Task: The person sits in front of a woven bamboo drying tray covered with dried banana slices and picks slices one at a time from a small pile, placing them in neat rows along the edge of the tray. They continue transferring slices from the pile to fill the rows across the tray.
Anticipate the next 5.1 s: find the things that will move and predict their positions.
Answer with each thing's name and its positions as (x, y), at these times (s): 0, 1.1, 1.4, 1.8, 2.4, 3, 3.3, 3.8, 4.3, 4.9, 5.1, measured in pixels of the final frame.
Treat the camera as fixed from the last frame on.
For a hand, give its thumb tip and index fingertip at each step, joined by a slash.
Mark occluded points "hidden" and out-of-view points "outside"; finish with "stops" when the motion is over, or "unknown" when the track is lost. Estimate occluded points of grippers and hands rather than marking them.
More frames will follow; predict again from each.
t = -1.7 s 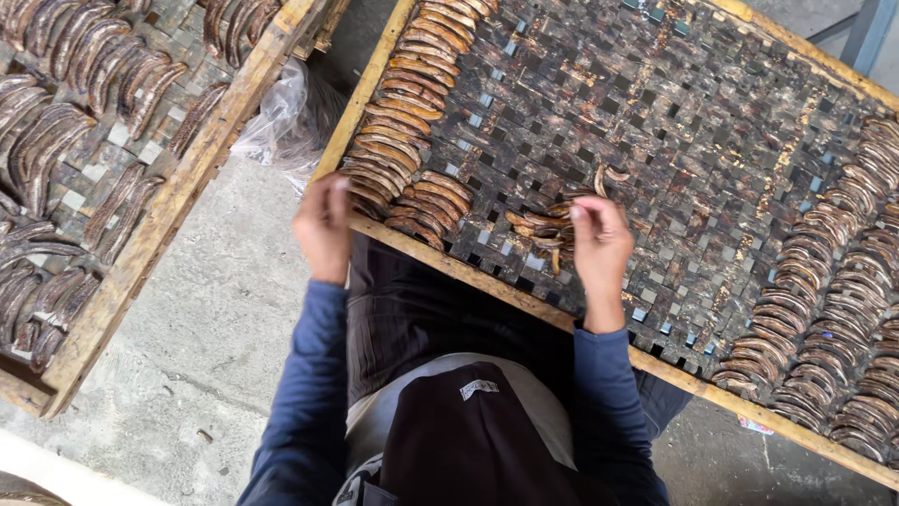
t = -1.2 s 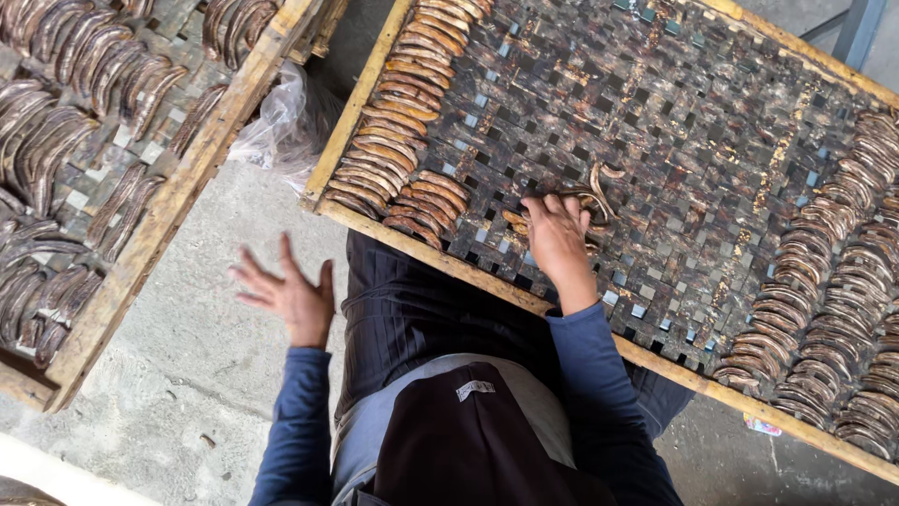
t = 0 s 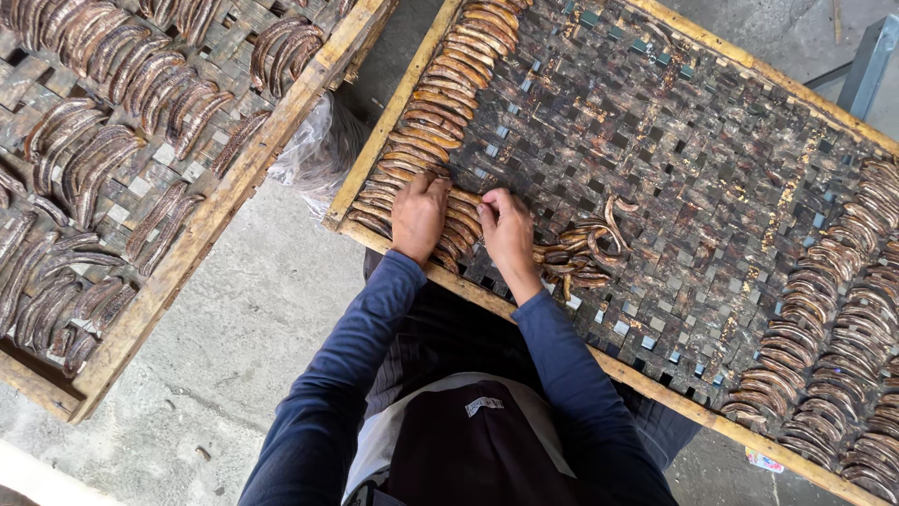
brown dried banana slice: hidden (562, 253) (574, 249) (495, 237) (471, 182) (474, 189) stops
curved yellow dried banana slice: (567, 284) (567, 284) (567, 284) (567, 284) (567, 284) (567, 284) (567, 284) (551, 285) (514, 228) (472, 177) (482, 183)
left hand: (446, 192)/(445, 180) (439, 245)/(441, 236) (476, 257)/(478, 245) (479, 233)/(486, 229) (458, 177)/(456, 167) (449, 181)/(449, 171) (428, 203)/(428, 195) (476, 250)/(476, 239) (502, 237)/(507, 219) (454, 175)/(451, 165) (454, 179)/(452, 165)
right hand: (482, 205)/(489, 199) (544, 278)/(548, 263) (558, 254)/(570, 237) (507, 234)/(507, 228) (486, 195)/(489, 184) (511, 212)/(501, 196) (578, 225)/(573, 212) (549, 293)/(538, 280) (525, 239)/(527, 221) (493, 188)/(490, 184) (511, 192)/(509, 188)

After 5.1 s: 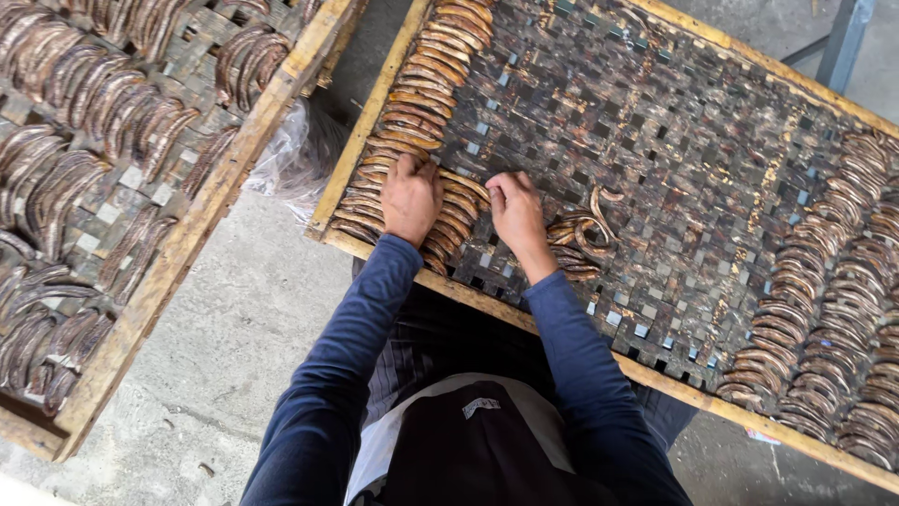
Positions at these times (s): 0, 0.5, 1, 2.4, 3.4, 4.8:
orange-brown dried banana slice: hidden (534, 235) (525, 221) (467, 171) stops
orange dried banana slice: hidden hidden hidden (531, 255) (466, 158) (470, 162)
left hand: (436, 178)/(433, 164) (447, 220)/(448, 205) (513, 251)/(508, 215) (466, 239)/(470, 229) (446, 159)/(445, 149) (506, 243)/(509, 224)
right hand: (495, 187)/(492, 184) (519, 255)/(508, 229) (527, 228)/(530, 219) (540, 264)/(537, 244) (492, 169)/(491, 164) (526, 244)/(529, 239)

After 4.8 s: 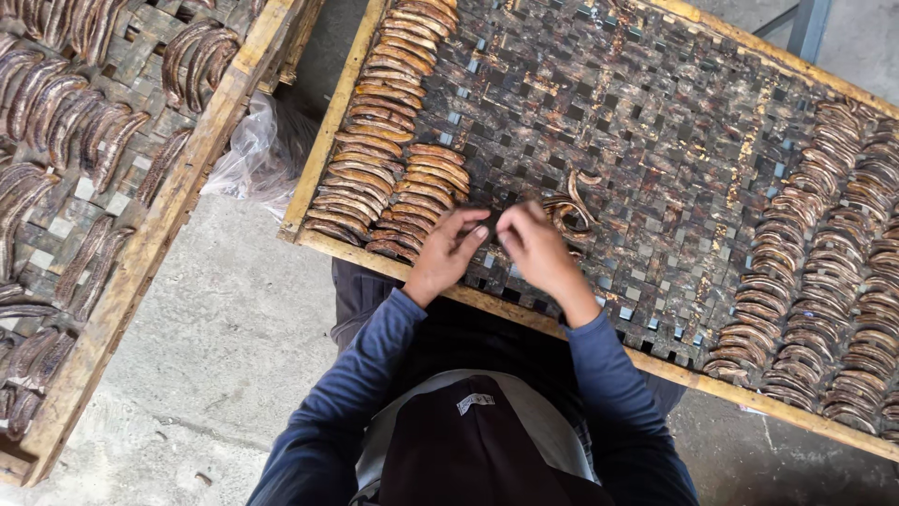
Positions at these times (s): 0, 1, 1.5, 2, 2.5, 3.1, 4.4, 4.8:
long curved yellow banana slice: (503, 225) (452, 144) (479, 156) (447, 139) stops
amber dried banana slice: hidden hidden hidden hidden hidden (565, 203) (444, 133) (444, 133)
left hand: (485, 233)/(487, 214) (409, 145)/(416, 133) (451, 155)/(445, 137) (419, 130)/(418, 128) (410, 132)/(413, 125) (484, 188)/(487, 179) (422, 153)/(425, 141) (491, 202)/(497, 192)
right hand: (505, 233)/(508, 228) (487, 165)/(485, 157) (525, 190)/(528, 180) (477, 154)/(480, 146) (493, 162)/(489, 159) (558, 211)/(554, 198) (557, 202)/(551, 190) (525, 234)/(528, 217)

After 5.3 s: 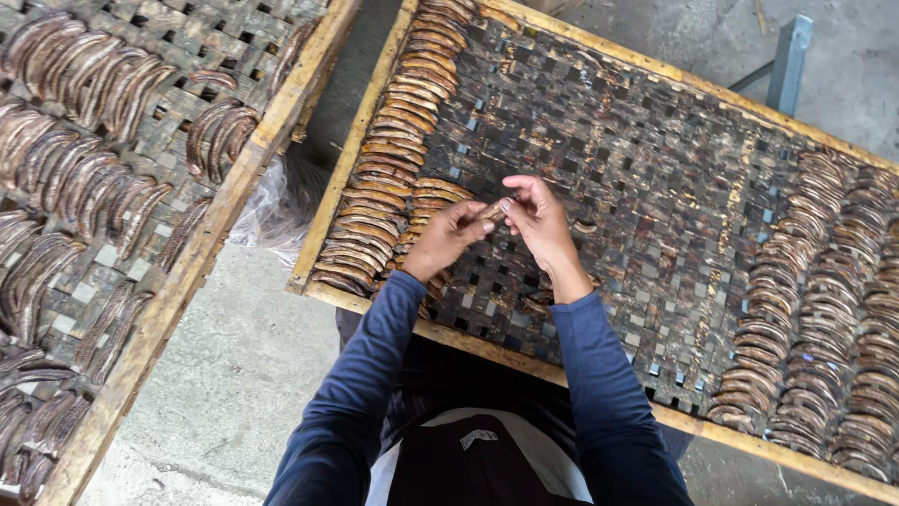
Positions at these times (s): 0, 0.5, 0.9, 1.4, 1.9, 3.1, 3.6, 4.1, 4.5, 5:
dark brown dried banana slice: (490, 211) (448, 170) (446, 168) (439, 167) (450, 179) (449, 164) stops
left hand: (491, 227)/(493, 212) (443, 176)/(441, 156) (432, 168)/(432, 159) (417, 164)/(415, 160) (428, 168)/(427, 157) (356, 277)/(348, 257) (346, 308)/(339, 300) unknown
right hand: (504, 204)/(507, 187) (458, 175)/(462, 163) (453, 179)/(460, 164) (460, 177)/(466, 169) (467, 181)/(466, 177) (607, 248)/(605, 238) (750, 345)/(753, 339) (776, 374)/(776, 372) (733, 352)/(734, 347) (593, 249)/(598, 234)

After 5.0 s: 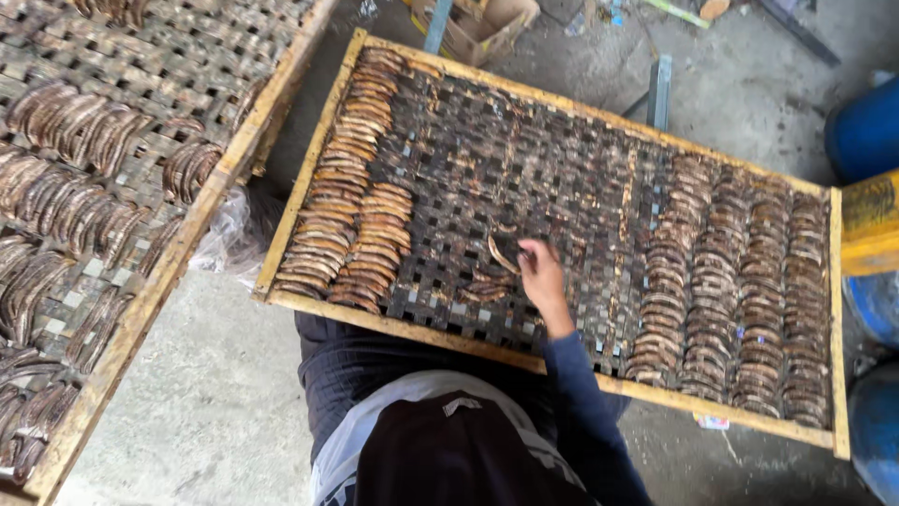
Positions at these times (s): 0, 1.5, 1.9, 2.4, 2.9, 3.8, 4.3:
pale crescent dried banana slice: (500, 254) (392, 183) (397, 185) (397, 185) (397, 185) hidden hidden
thin dark dried banana slice: hidden hidden (492, 285) (474, 299) (467, 242) (395, 176) (399, 182)
left hand: (310, 434)/(298, 441) (380, 169)/(376, 163) (377, 197)/(376, 189) (463, 310)/(466, 296) (458, 262)/(453, 241) (377, 167)/(383, 162) (394, 258)/(397, 252)
right hand: (521, 254)/(523, 241) (405, 175)/(405, 170) (487, 227)/(484, 220) (488, 304)/(475, 275) (475, 239)/(473, 233) (409, 170)/(406, 164) (500, 297)/(494, 280)

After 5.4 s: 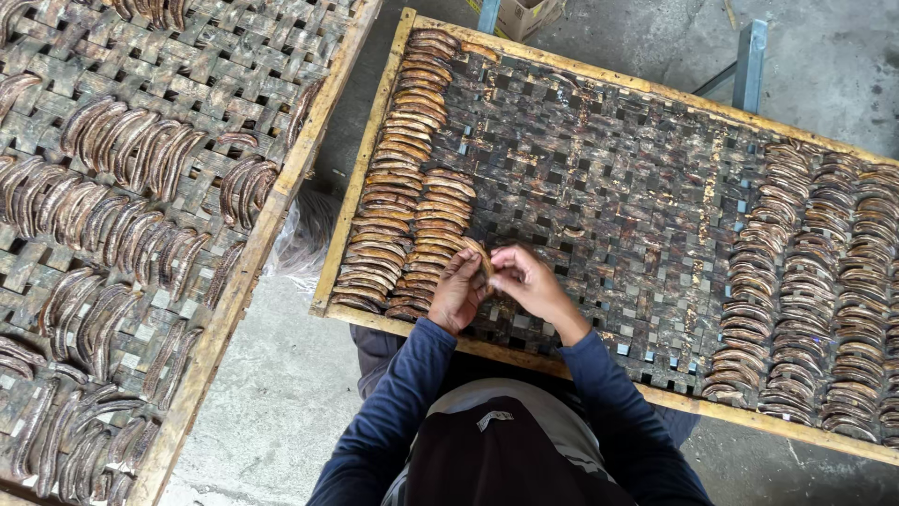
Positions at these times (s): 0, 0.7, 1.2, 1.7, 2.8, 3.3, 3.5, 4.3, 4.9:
golden-brown dried banana slice: (479, 254) (460, 171) (445, 165) (453, 167) stops
thin brown dried banana slice: (471, 261) (430, 250) (420, 272) (427, 258) (443, 219) (458, 199) (457, 157) stops
left hand: (475, 256)/(475, 252) (434, 256)/(433, 249) (424, 280)/(423, 271) (427, 272)/(423, 254) (433, 219)/(442, 211) (448, 188)/(453, 188) (443, 151)/(437, 144) (435, 172)/(436, 162) (508, 286)/(513, 277)
right hand: (492, 281)/(493, 262) (466, 173)/(463, 161) (455, 160)/(451, 152) (476, 160)/(464, 149) (456, 199)/(446, 181) (467, 215)/(472, 196) (472, 160)/(469, 150) (562, 246)/(558, 236) (523, 306)/(530, 289)

